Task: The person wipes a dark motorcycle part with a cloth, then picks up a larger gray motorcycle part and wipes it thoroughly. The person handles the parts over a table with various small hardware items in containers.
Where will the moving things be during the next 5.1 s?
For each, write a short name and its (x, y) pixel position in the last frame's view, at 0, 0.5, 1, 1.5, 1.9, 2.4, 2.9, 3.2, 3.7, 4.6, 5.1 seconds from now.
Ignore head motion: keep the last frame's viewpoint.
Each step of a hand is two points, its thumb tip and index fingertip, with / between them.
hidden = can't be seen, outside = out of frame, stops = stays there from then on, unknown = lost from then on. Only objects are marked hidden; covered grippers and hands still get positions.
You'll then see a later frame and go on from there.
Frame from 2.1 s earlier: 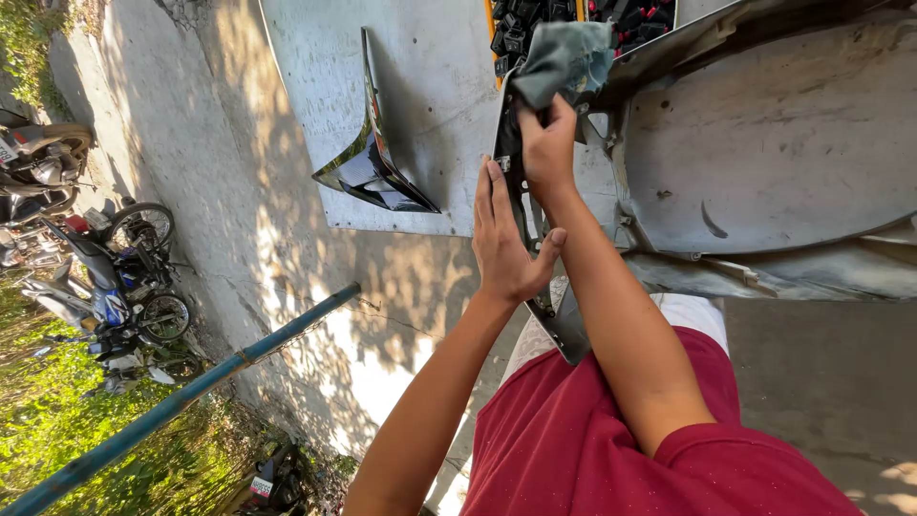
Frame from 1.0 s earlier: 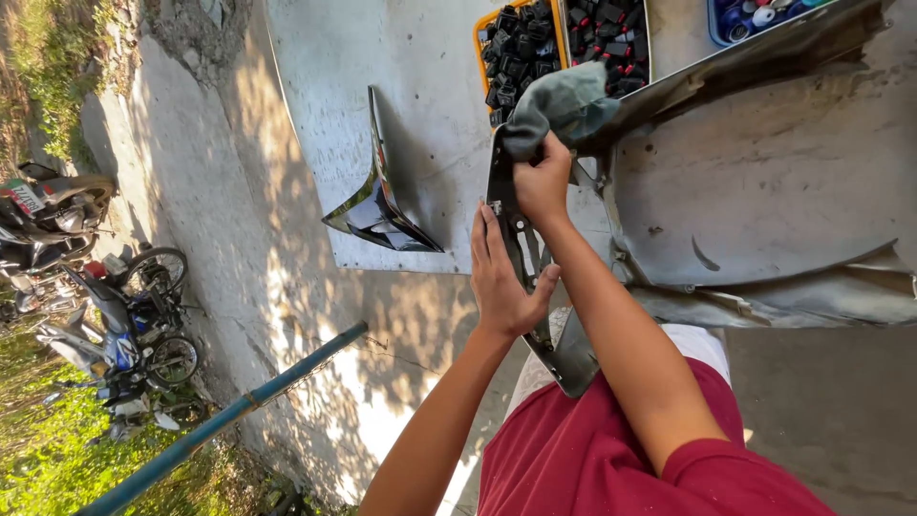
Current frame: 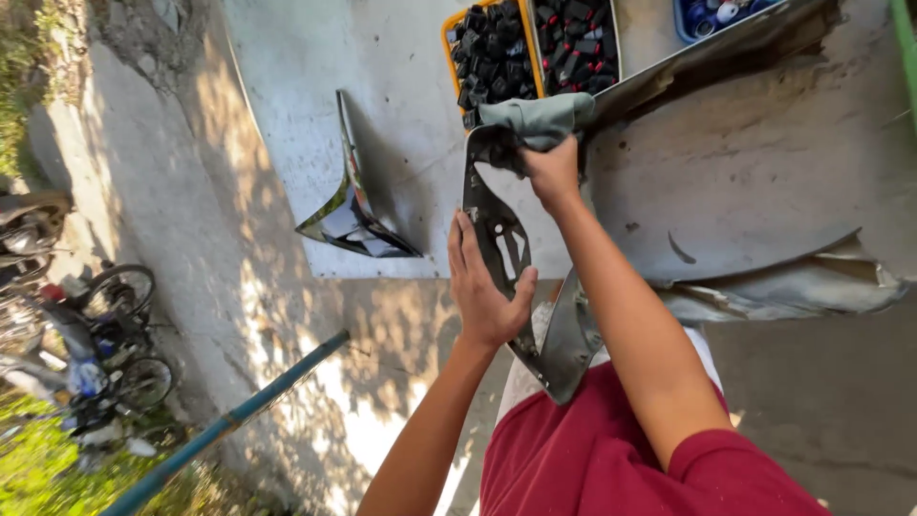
gray-blue cloth: (537, 119) (578, 115) (554, 95) (563, 110) (545, 107) (678, 47) (674, 66) (621, 101) (603, 82) (623, 123) (620, 117)
large gray motorcycle fairing: (580, 272) (562, 215) (550, 207) (562, 162) (558, 147) (541, 147) (545, 149) (546, 149) (541, 152) (549, 147) (553, 149)
left hand: (537, 268)/(464, 215) (540, 250)/(468, 205) (524, 141)/(506, 111) (505, 155)/(471, 76) (512, 154)/(479, 84) (514, 157)/(479, 89) (510, 163)/(473, 94) (509, 159)/(476, 91) (513, 157)/(480, 89) (511, 155)/(479, 85) (506, 153)/(477, 83)
right hand: (522, 148)/(530, 132) (574, 146)/(586, 151) (521, 154)/(542, 135) (550, 147)/(549, 140) (516, 149)/(518, 150) (700, 88)/(715, 57) (621, 125)/(624, 126) (583, 161)/(586, 161) (628, 81)/(616, 64) (579, 172)/(582, 170) (569, 157)/(554, 145)

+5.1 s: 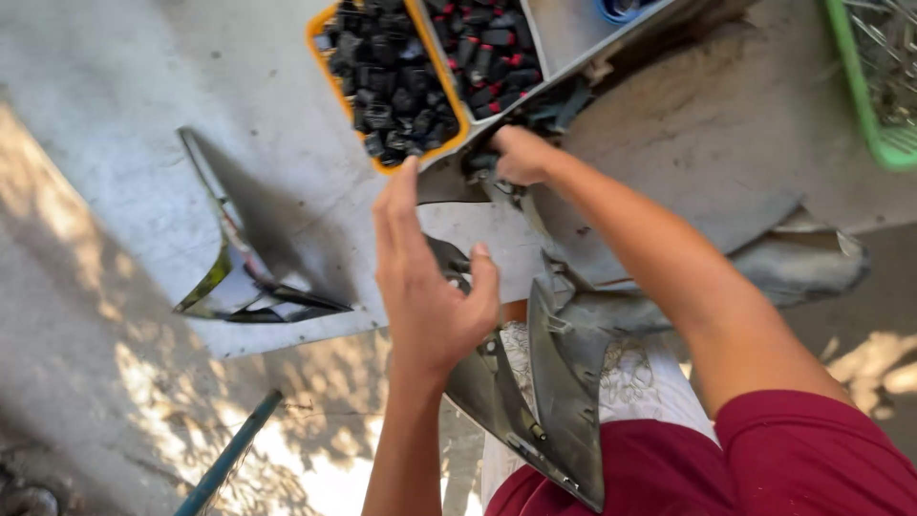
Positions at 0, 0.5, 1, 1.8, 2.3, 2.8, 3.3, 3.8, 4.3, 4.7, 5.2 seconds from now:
gray-blue cloth: (556, 112) (571, 108) (575, 106) (557, 133) (501, 188) (522, 183) (527, 194) (517, 186) (523, 191) (505, 148) (481, 177)
large gray motorcycle fairing: (549, 249) (530, 261) (523, 258) (535, 283) (534, 291) (498, 301) (494, 311) (481, 275) (488, 293) (483, 305) (485, 277)
left hand: (476, 253)/(415, 164) (478, 251)/(416, 163) (471, 249)/(411, 163) (470, 253)/(414, 169) (465, 250)/(409, 164) (460, 247)/(406, 158) (445, 252)/(405, 155) (408, 265)/(402, 167) (413, 244)/(400, 157) (414, 243)/(405, 158) (421, 245)/(400, 160)
right hand: (506, 166)/(484, 151) (517, 181)/(521, 178) (522, 154)/(528, 155) (512, 203)/(506, 201) (519, 191)/(515, 168) (507, 228)/(510, 204) (500, 236)/(501, 229) (462, 195)/(467, 194) (488, 188)/(487, 181) (493, 190)/(501, 159) (500, 166)/(504, 160)

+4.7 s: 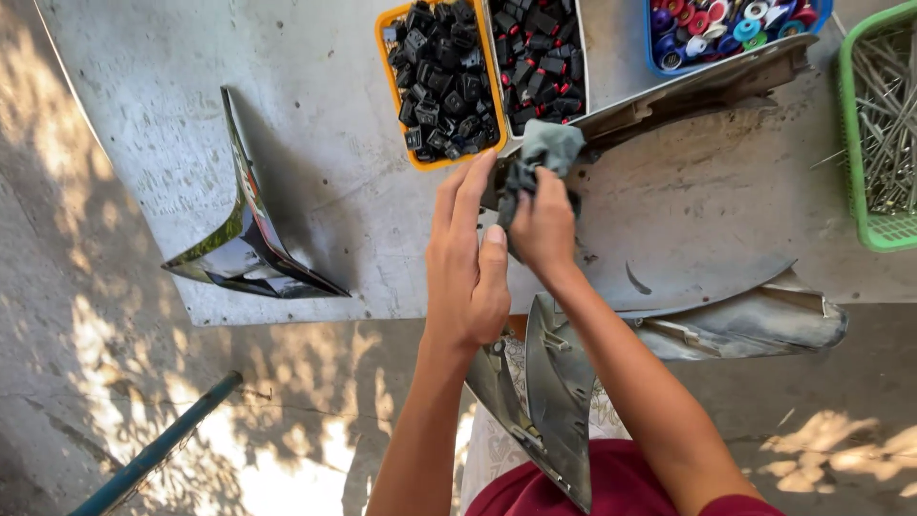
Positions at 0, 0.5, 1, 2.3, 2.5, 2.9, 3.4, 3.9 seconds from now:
gray-blue cloth: (542, 161) (510, 184) (518, 171) (571, 191) (525, 200) (557, 198) (574, 247) (586, 238)
large gray motorcycle fairing: (547, 298) (552, 273) (534, 271) (570, 289) (556, 275) (563, 280) (544, 315) (537, 317)
left hand: (492, 230)/(496, 149) (495, 233)/(490, 149) (498, 236)/(486, 151) (512, 244)/(494, 153) (510, 238)/(492, 146) (488, 224)/(496, 146) (493, 221)/(492, 150) (499, 214)/(486, 144)
right hand: (522, 198)/(535, 171) (530, 178)/(534, 172) (506, 192)/(509, 193) (518, 213)/(512, 195) (561, 208)/(549, 205) (513, 233)/(512, 206) (575, 268)/(567, 258) (556, 269)/(555, 263)

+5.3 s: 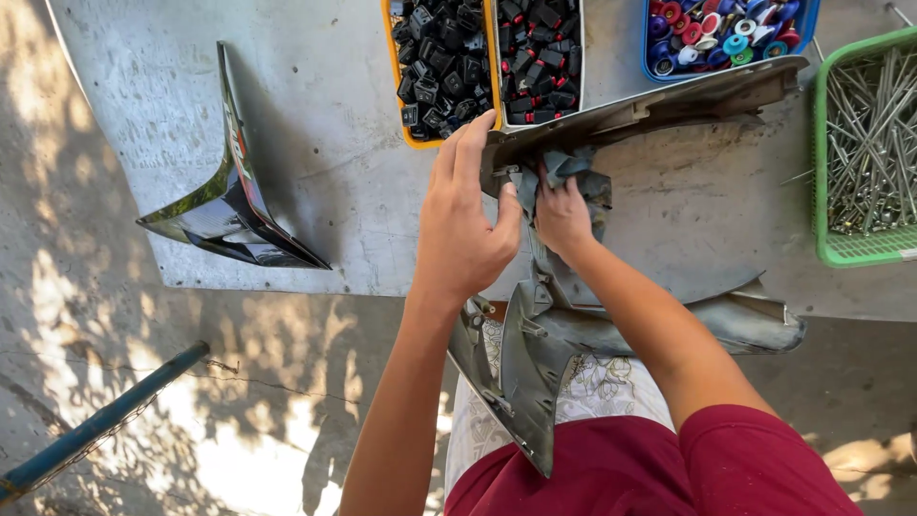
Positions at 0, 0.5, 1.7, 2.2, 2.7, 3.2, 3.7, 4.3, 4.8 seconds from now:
gray-blue cloth: (570, 179) (577, 176) (582, 217) (498, 282) (480, 294) (495, 291) (490, 237) (485, 252) (479, 266)
large gray motorcycle fairing: (542, 261) (560, 261) (584, 286) (567, 255) (561, 274) (568, 258) (575, 290) (584, 267) (582, 269)
left hand: (505, 193)/(494, 111) (513, 197)/(502, 115) (524, 201)/(509, 121) stops
right hand: (542, 207)/(541, 181) (550, 204)/(551, 194) (544, 223)/(532, 207) (512, 282)/(511, 276) (474, 289)/(472, 290) (494, 276)/(491, 278) (482, 210)/(476, 204) (477, 228)/(473, 223) (483, 279)/(474, 264)

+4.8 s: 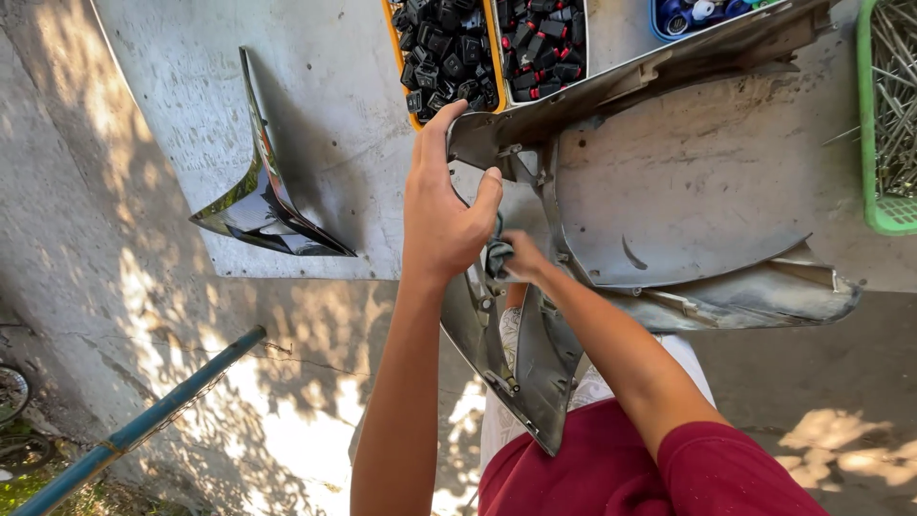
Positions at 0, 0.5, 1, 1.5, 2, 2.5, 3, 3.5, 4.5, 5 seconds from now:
gray-blue cloth: (497, 252) (515, 238) (533, 333) (495, 274) (498, 309) (481, 301) (493, 270) (513, 260) (502, 264) (669, 316)
large gray motorcycle fairing: (559, 241) (557, 250) (552, 247) (563, 252) (550, 255) (551, 257) (537, 252) (541, 250) (542, 261) (565, 270)
left hand: (491, 177)/(462, 107) (496, 175)/(469, 107) (496, 178)/(468, 112) (500, 181)/(472, 116) (500, 186)/(470, 117) (501, 183)/(471, 115) (495, 179)/(461, 112) (499, 178)/(465, 107) (492, 175)/(458, 110) (455, 197)/(439, 134)
right hand: (503, 265)/(492, 251) (518, 237)/(507, 230) (554, 342)/(540, 344) (489, 299)/(473, 282) (499, 327)/(506, 332) (495, 299)/(498, 301) (501, 269)/(488, 256) (503, 240)/(505, 241) (498, 237)/(493, 228) (715, 300)/(670, 284)

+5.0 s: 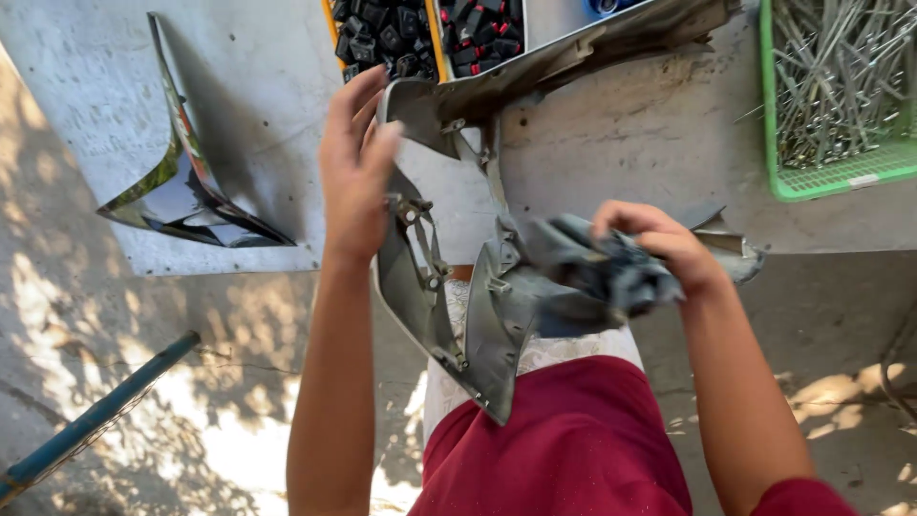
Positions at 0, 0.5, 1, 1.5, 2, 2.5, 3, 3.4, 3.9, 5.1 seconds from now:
gray-blue cloth: (602, 269) (504, 271) (487, 242) (485, 377) (479, 368) (427, 301) (543, 310) (520, 289) (508, 262) (525, 304)
large gray motorcycle fairing: (504, 218) (503, 202) (492, 202) (489, 228) (499, 280) (516, 321) (521, 276) (525, 271) (527, 242) (527, 220)
left hand: (396, 142)/(379, 75) (361, 319)/(405, 281) (425, 335)/(411, 303) (427, 327)/(395, 280) (417, 343)/(397, 304) (383, 386)/(368, 333) (448, 365)/(376, 323) (434, 298)/(372, 241) (445, 255)/(436, 216) (475, 263)/(471, 245)
right hand: (641, 252)/(603, 239) (484, 307)/(477, 274) (469, 263)/(474, 239) (500, 407)/(505, 426) (456, 397)/(451, 415) (446, 326)/(432, 314) (468, 359)/(484, 289) (503, 356)/(508, 321) (498, 304)/(512, 303) (497, 333)/(511, 340)

